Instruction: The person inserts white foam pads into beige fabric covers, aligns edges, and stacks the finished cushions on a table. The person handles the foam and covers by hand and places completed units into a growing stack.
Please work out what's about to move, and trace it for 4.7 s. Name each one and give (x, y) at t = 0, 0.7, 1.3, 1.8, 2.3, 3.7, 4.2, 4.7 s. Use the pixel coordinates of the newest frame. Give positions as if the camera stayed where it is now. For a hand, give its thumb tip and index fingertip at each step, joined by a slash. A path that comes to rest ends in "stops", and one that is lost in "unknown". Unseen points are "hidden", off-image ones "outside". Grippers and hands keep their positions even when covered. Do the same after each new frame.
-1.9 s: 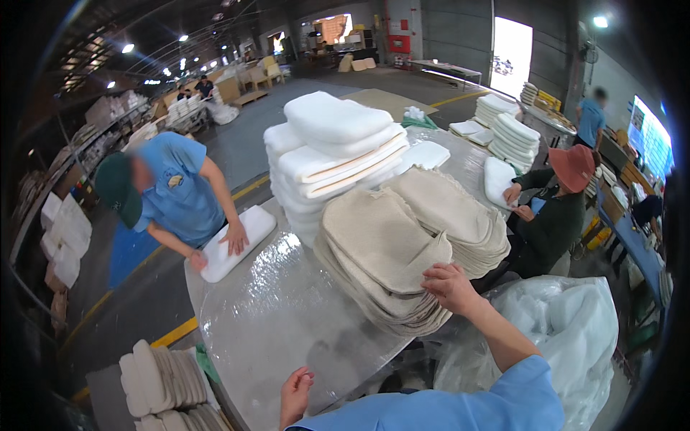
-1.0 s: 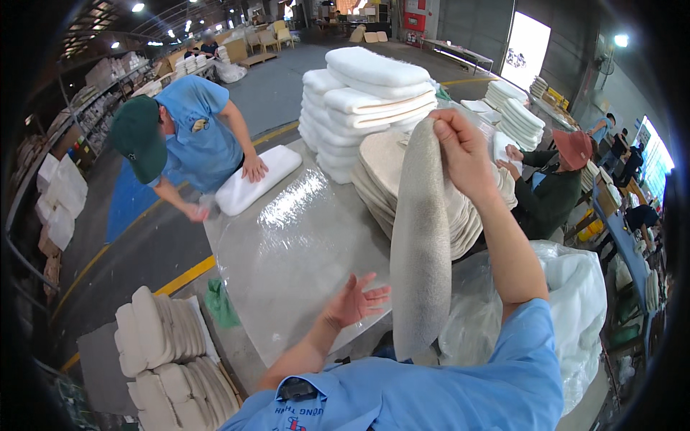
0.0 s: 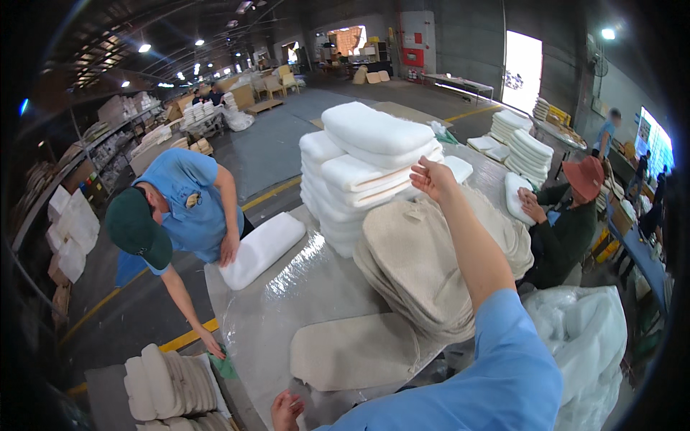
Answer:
white foam pad: (377, 127) (372, 115) (308, 244) (286, 405) (298, 402) (281, 403) outside (285, 430)
left hand: (292, 391)/(293, 387) (292, 410)/(292, 407) (258, 383)/(243, 366) (288, 416)/(294, 405) (307, 417)/(324, 419) (206, 380)/(225, 380) (210, 404)/(220, 398) outside/(270, 428)
right hand: (419, 156)/(415, 161) (386, 105)/(393, 113) (380, 173)/(363, 157) (230, 365)/(212, 347) (289, 411)/(276, 394) (395, 382)/(377, 381) (382, 420)/(369, 416) (358, 413)/(357, 406)

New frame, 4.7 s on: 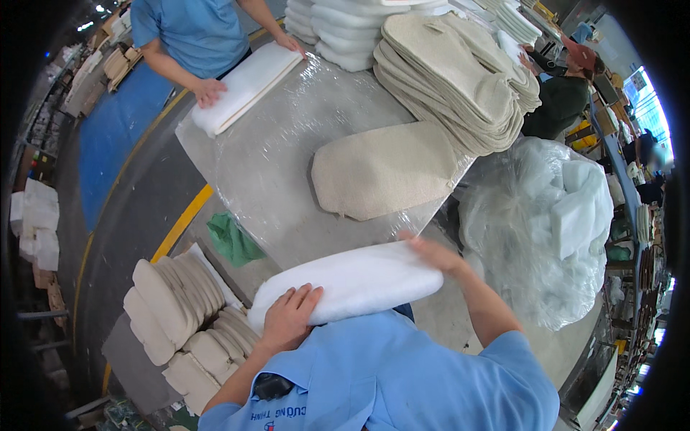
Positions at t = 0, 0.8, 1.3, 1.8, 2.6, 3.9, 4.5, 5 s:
beige fabric cover: (384, 170) (375, 168) (373, 183) (336, 206) (319, 164) (385, 265) (398, 326) (330, 309)
white foam pad: (347, 283) (341, 288) (332, 308) (198, 387) stops
left hand: (314, 322)/(318, 291) (311, 303)/(326, 278) (331, 312)/(338, 282) (330, 199)/(319, 179) (279, 146)/(298, 140) (298, 297)/(308, 289) (330, 342)/(340, 336) (287, 331)/(299, 308)
right hand: (411, 239)/(400, 235) (371, 210)/(364, 200) (358, 183)/(348, 176) (326, 160)/(313, 150) (350, 146)/(346, 130) (287, 237)/(296, 253) (325, 343)/(355, 331) (269, 328)/(271, 316)

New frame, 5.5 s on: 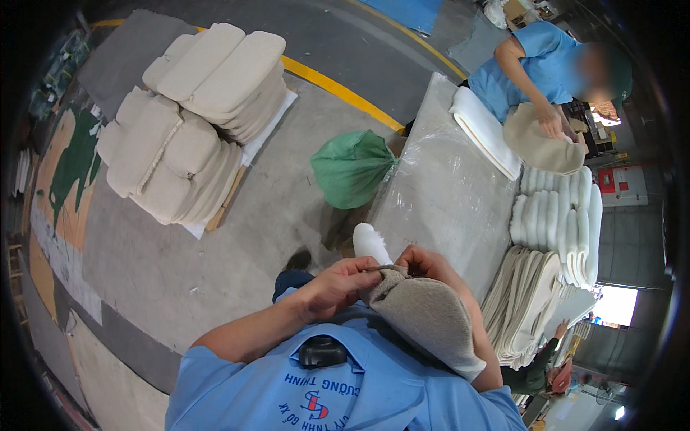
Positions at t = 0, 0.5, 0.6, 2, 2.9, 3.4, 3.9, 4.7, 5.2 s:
beige fabric cover: (429, 320) (414, 312) (415, 310) (399, 261) (394, 267) (427, 281) (381, 309) (384, 280) (425, 266)
left hand: (382, 276)/(388, 278) (365, 264)/(375, 265) (364, 261)/(375, 264) (361, 231)/(360, 221) (349, 228)/(363, 213) (361, 236)/(377, 214) (339, 230)/(357, 225) (355, 198)/(369, 200) (368, 186)/(379, 191)
right hand: (397, 281)/(398, 274) (387, 268)/(384, 269) (385, 265)/(383, 265) (381, 217)/(375, 212) (422, 299)/(413, 298) (476, 349)/(486, 339) (402, 404)/(413, 404) (415, 393)/(430, 389) (481, 335)/(490, 325)

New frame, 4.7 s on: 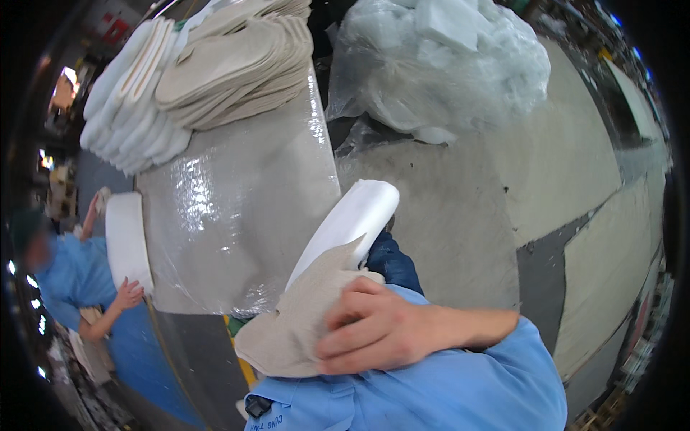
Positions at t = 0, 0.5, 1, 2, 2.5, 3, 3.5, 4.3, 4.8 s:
beige fabric cover: (302, 318) (268, 271) (256, 295) (319, 325) (322, 330) (322, 310) (320, 300) (313, 282) (323, 247)
white foam pad: (345, 230) (345, 230) (345, 230) (345, 230) (345, 230) (345, 230) (345, 230) (345, 230) (380, 182)
left hand: (276, 327)/(270, 312) (261, 328)/(258, 312) (254, 333)/(253, 317) (335, 266)/(363, 269) (324, 286)/(345, 285) (368, 267)/(356, 279) (363, 271)/(361, 264) (352, 243)/(362, 238) (361, 210)/(396, 194)
right hand: (349, 361)/(331, 360) (258, 222)/(241, 216) (216, 265)/(206, 274) (370, 382)/(354, 374) (374, 296)/(350, 263) (371, 279)/(371, 267) (369, 266)/(366, 266) (371, 265)/(375, 259) (375, 221)/(376, 221)

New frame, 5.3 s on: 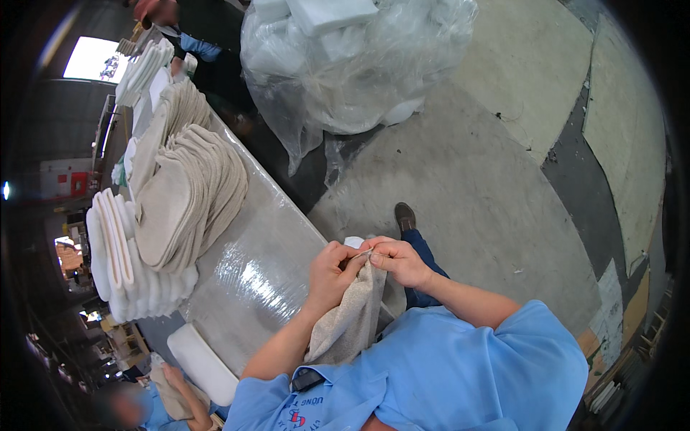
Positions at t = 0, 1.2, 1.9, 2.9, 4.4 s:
beige fabric cover: (350, 316) (352, 302) (359, 306) (375, 310) (367, 315)
white foam pad: (354, 244) hidden hidden hidden (368, 246)
left hand: (364, 259)/(360, 254) (363, 241)/(364, 242) (368, 241)/(366, 245) (382, 236)/(377, 243) (337, 293)/(336, 295)
right hand: (371, 258)/(366, 264) (374, 248)/(364, 253) (378, 251)/(375, 259) (387, 243)/(377, 251) (380, 236)/(373, 249)

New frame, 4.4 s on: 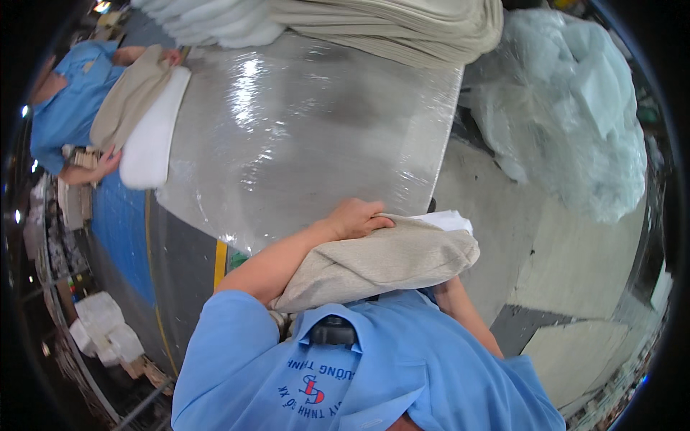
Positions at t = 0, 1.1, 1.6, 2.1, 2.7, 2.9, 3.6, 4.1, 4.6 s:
beige fabric cover: (377, 262) (362, 216) (395, 216) (398, 256) (422, 274) (431, 275) (435, 273) (449, 277) (443, 275)
white foam pad: (444, 223) (278, 206) hidden hidden (443, 217) (448, 221) (454, 221) (464, 217) (459, 216)
left hand: (390, 223)/(376, 218) (317, 224)/(323, 207) (391, 133)/(398, 140) (411, 213)/(410, 216) (427, 215)/(421, 227) (436, 210)/(428, 222) (452, 211)/(445, 218) (462, 221)/(453, 226) (454, 223)/(446, 224)
right hand: (457, 229)/(438, 227) (402, 258)/(397, 233) (374, 261)/(402, 229) (452, 251)/(448, 246) (450, 236)/(434, 245) (449, 239)/(433, 250) (439, 235)/(422, 245) (469, 226)/(465, 231) (467, 221)/(470, 226)

